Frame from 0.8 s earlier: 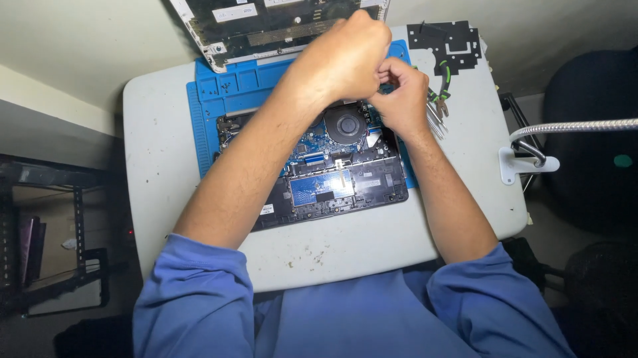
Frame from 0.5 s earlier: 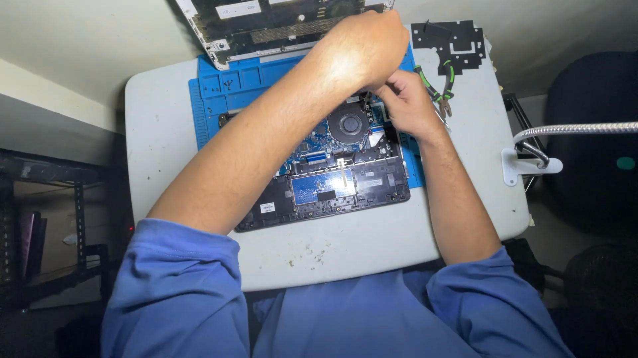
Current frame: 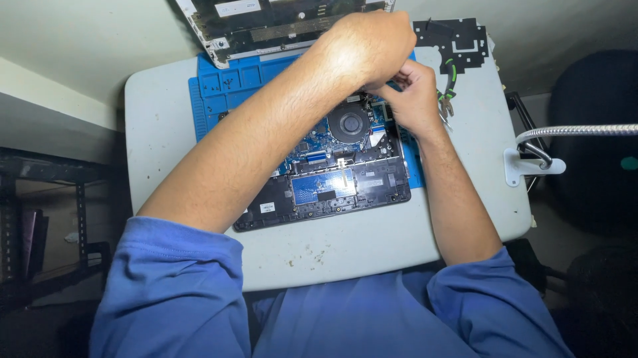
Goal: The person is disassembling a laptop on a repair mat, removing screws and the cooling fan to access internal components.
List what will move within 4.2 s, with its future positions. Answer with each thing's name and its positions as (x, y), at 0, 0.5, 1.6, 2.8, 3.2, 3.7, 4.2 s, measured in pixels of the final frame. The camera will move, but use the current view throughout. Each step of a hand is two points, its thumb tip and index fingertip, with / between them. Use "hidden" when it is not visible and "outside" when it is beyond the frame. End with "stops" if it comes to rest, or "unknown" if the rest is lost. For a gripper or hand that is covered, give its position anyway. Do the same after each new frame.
left hand: (366, 75)/(375, 63) (373, 65)/(371, 70) (322, 238)/(326, 232) (352, 144)/(355, 145) stops
right hand: (362, 85)/(371, 71) (367, 82)/(377, 82) (379, 155)/(382, 143) (400, 141)/(391, 140) (387, 145)/(382, 144) stops

